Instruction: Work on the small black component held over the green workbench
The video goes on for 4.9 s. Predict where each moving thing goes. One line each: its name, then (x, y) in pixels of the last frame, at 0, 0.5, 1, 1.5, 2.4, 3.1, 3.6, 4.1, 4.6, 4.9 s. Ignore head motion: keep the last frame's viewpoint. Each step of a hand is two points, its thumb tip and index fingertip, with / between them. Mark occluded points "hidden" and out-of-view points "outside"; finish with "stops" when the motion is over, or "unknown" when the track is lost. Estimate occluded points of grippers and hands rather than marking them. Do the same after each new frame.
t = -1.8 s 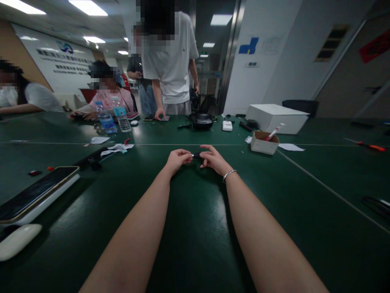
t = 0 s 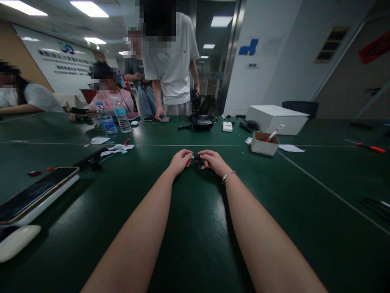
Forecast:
left hand: (192, 155)/(193, 154) (192, 155)/(194, 155) (192, 153)/(193, 154) (194, 157)/(192, 153) (189, 150)/(189, 158) (191, 150)/(190, 159) (191, 151)/(190, 162) (194, 156)/(193, 155) stops

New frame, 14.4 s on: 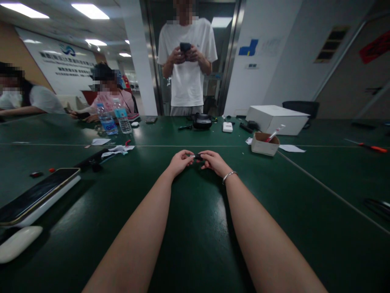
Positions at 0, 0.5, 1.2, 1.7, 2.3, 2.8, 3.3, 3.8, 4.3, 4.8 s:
left hand: (196, 158)/(194, 155) (192, 152)/(191, 159) (190, 150)/(190, 158) (192, 152)/(191, 162) (191, 151)/(190, 164) (193, 154)/(193, 155) stops

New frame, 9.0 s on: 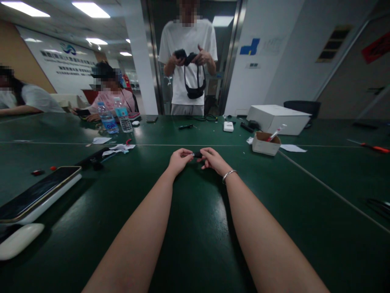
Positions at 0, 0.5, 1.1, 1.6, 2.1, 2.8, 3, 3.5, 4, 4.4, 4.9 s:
left hand: (194, 156)/(192, 153) (194, 155)/(192, 153) (196, 155)/(193, 155) (195, 155)/(194, 152) (191, 152)/(194, 154) (193, 154)/(194, 152) (193, 153)/(195, 153) (194, 152)/(192, 161) (189, 149)/(189, 161) (191, 150)/(189, 163) (193, 152)/(192, 157)

